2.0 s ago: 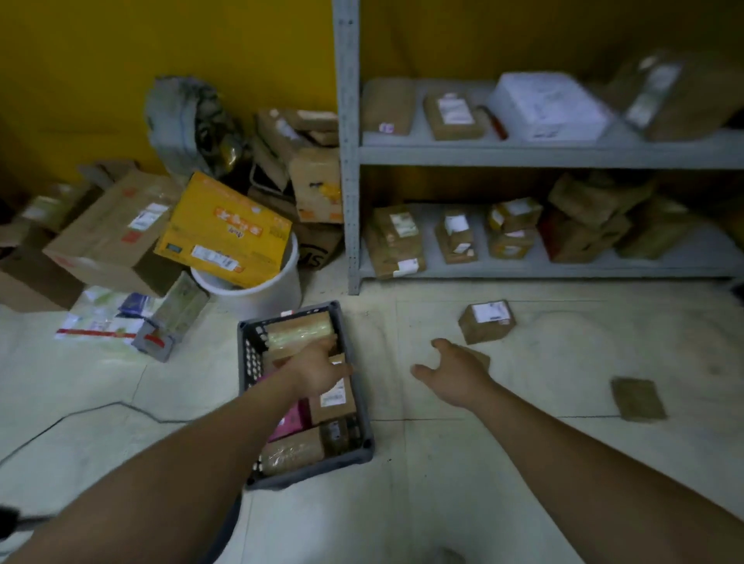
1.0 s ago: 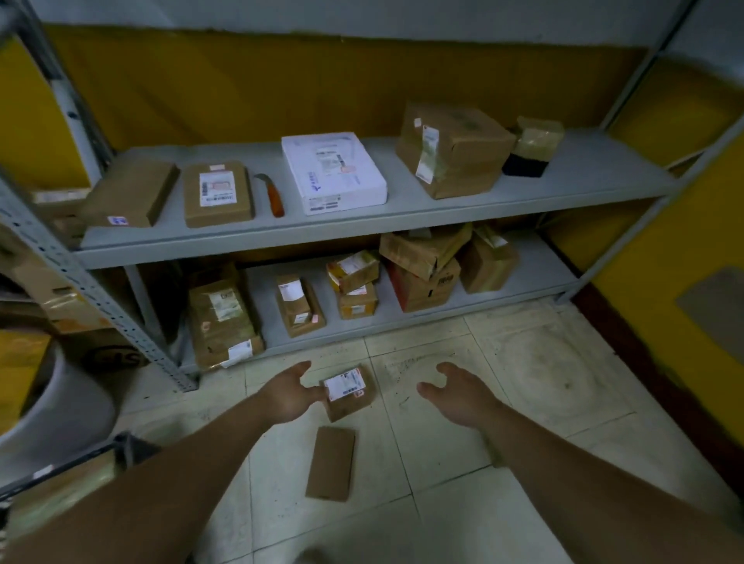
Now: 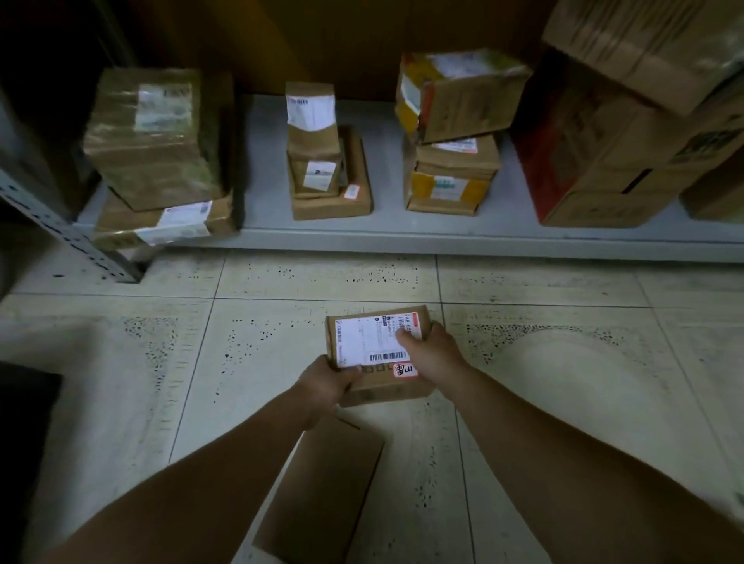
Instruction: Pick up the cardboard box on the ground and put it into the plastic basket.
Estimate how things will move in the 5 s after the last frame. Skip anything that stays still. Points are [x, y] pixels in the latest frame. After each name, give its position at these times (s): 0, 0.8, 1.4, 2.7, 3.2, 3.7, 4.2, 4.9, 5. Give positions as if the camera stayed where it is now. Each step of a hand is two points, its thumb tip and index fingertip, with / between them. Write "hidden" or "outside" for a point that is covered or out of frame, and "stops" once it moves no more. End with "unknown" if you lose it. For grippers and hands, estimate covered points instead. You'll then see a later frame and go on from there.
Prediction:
square cardboard box with Chinese print and label: [379, 354] hidden hidden outside outside outside outside outside outside

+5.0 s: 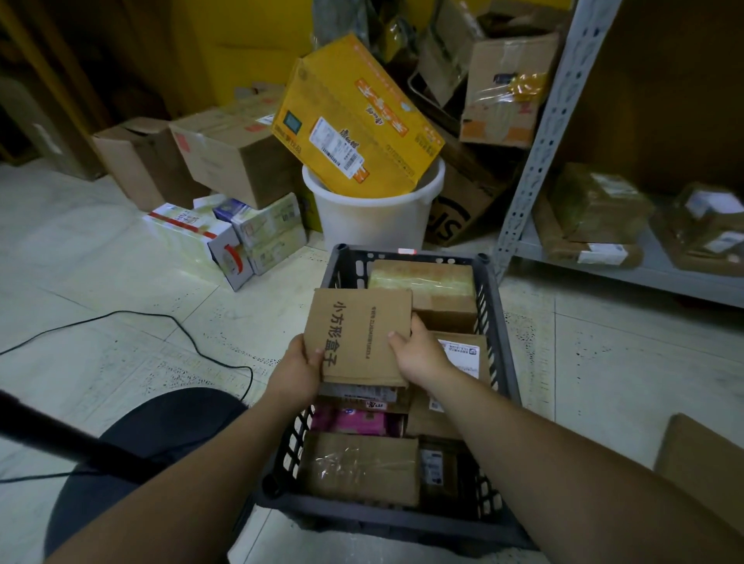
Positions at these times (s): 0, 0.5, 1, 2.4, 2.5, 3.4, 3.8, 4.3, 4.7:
left hand: [320, 343]/[315, 340] [327, 343]/[319, 312] [328, 353]/[313, 326] unknown
right hand: [391, 328]/[399, 313] [400, 329]/[411, 315] [399, 343]/[403, 333] unknown

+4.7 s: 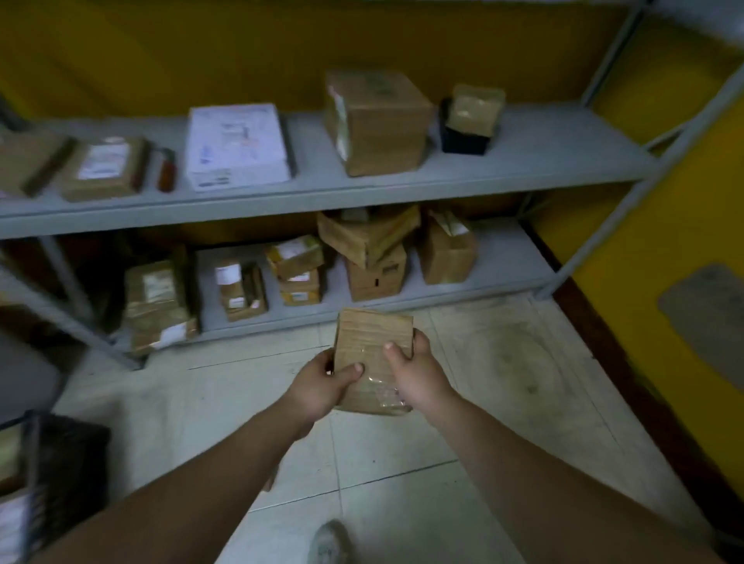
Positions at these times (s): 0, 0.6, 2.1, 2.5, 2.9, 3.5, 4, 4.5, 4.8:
small tape-wrapped cardboard box: [373, 361] outside outside outside outside outside outside stops
left hand: [367, 367]/[355, 359] outside outside outside outside outside outside [97, 531]/[108, 487] [188, 474]/[185, 446]
right hand: [386, 341]/[402, 329] outside outside outside outside outside [16, 548]/[59, 507] [150, 513]/[186, 490] [226, 464]/[250, 449]

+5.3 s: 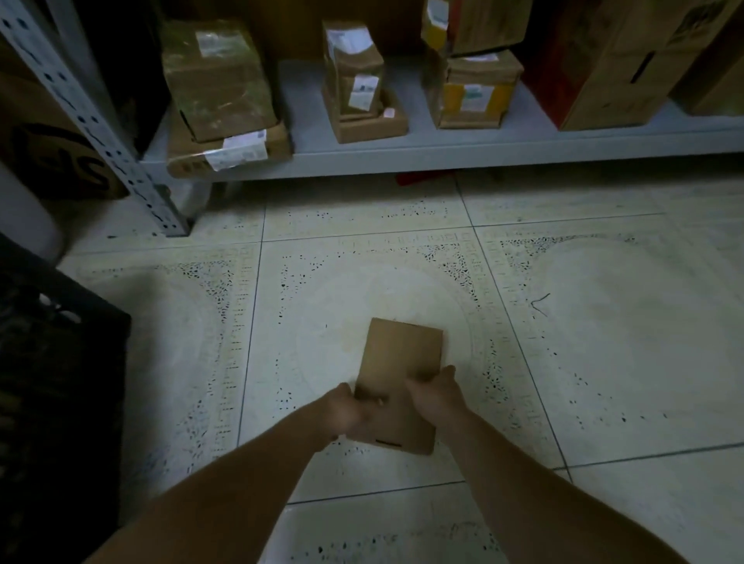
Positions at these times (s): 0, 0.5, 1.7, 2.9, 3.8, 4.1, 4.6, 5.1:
flat plain cardboard box: [396, 385] [283, 280] hidden outside hidden hidden hidden hidden
left hand: [383, 398]/[361, 387] [251, 308]/[241, 285] outside outside outside outside outside outside
right hand: [406, 373]/[452, 368] [320, 267]/[339, 256] outside outside outside outside outside outside

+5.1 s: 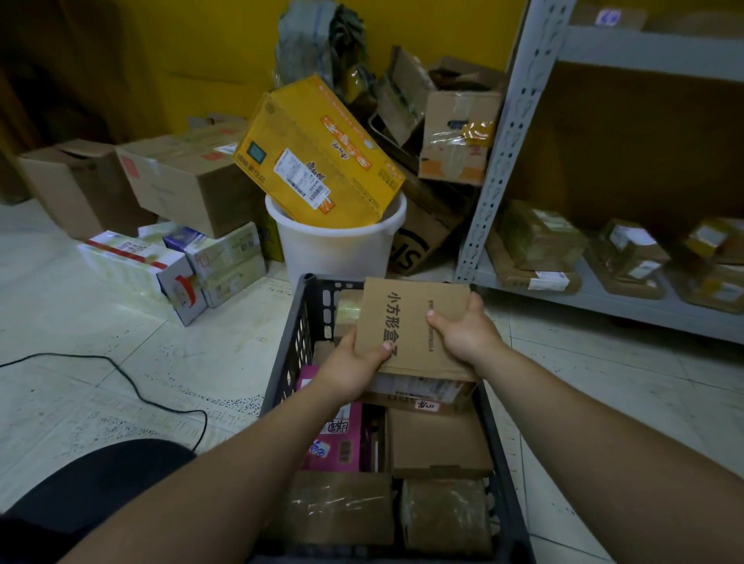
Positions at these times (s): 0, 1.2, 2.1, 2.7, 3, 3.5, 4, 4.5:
square cardboard box with Chinese print and label: [416, 340] [423, 334] [441, 329] [427, 403] [413, 419] stops
long cardboard box with yellowish tape: [349, 312] [349, 312] [349, 312] [349, 312] [349, 312] [383, 315] [382, 320] [357, 279]
left hand: [391, 340]/[374, 322] [346, 338]/[348, 327] [401, 310]/[396, 290] [401, 361]/[365, 319] [382, 377]/[352, 341] [352, 318]/[331, 299] [360, 330]/[342, 328] [328, 276]/[309, 266]
right hand: [429, 311]/[467, 293] [440, 303]/[473, 286] [442, 293]/[471, 263] [426, 357]/[451, 335] [402, 369]/[434, 338] [405, 311]/[428, 301] [406, 316]/[429, 299] [387, 267]/[412, 249]

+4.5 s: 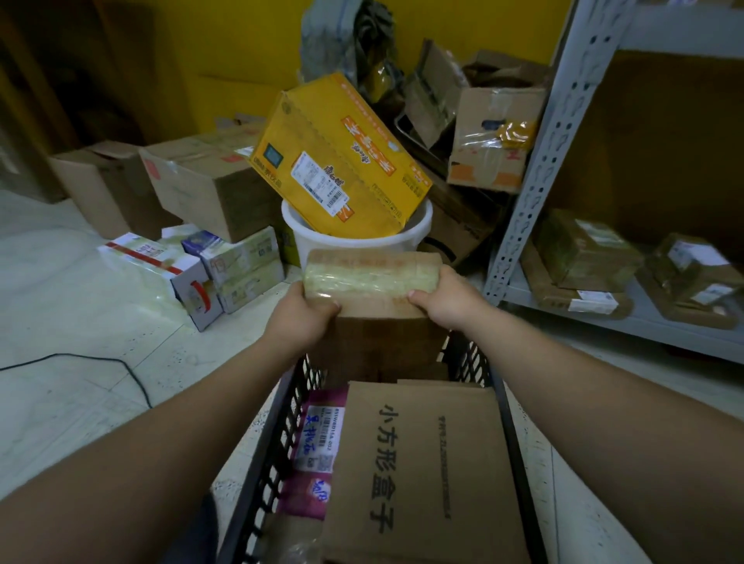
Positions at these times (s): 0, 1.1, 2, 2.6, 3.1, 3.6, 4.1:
square cardboard box with Chinese print and label: [421, 474] [421, 474] [421, 474] [421, 474] [421, 474] [421, 474] [505, 490]
long cardboard box with yellowish tape: [372, 300] [286, 364] [304, 422] [329, 427] [318, 441] [315, 465] [330, 434]
left hand: [337, 298]/[318, 284] [260, 352]/[198, 293] [295, 400]/[251, 356] [341, 399]/[305, 326] [310, 427]/[289, 398] [353, 440]/[336, 376] [480, 469]/[460, 435]
right hand: [406, 288]/[435, 267] [333, 344]/[351, 307] [346, 324]/[324, 299] [363, 348]/[363, 334] [349, 358]/[341, 329] [382, 341]/[383, 313] [516, 404]/[567, 389]

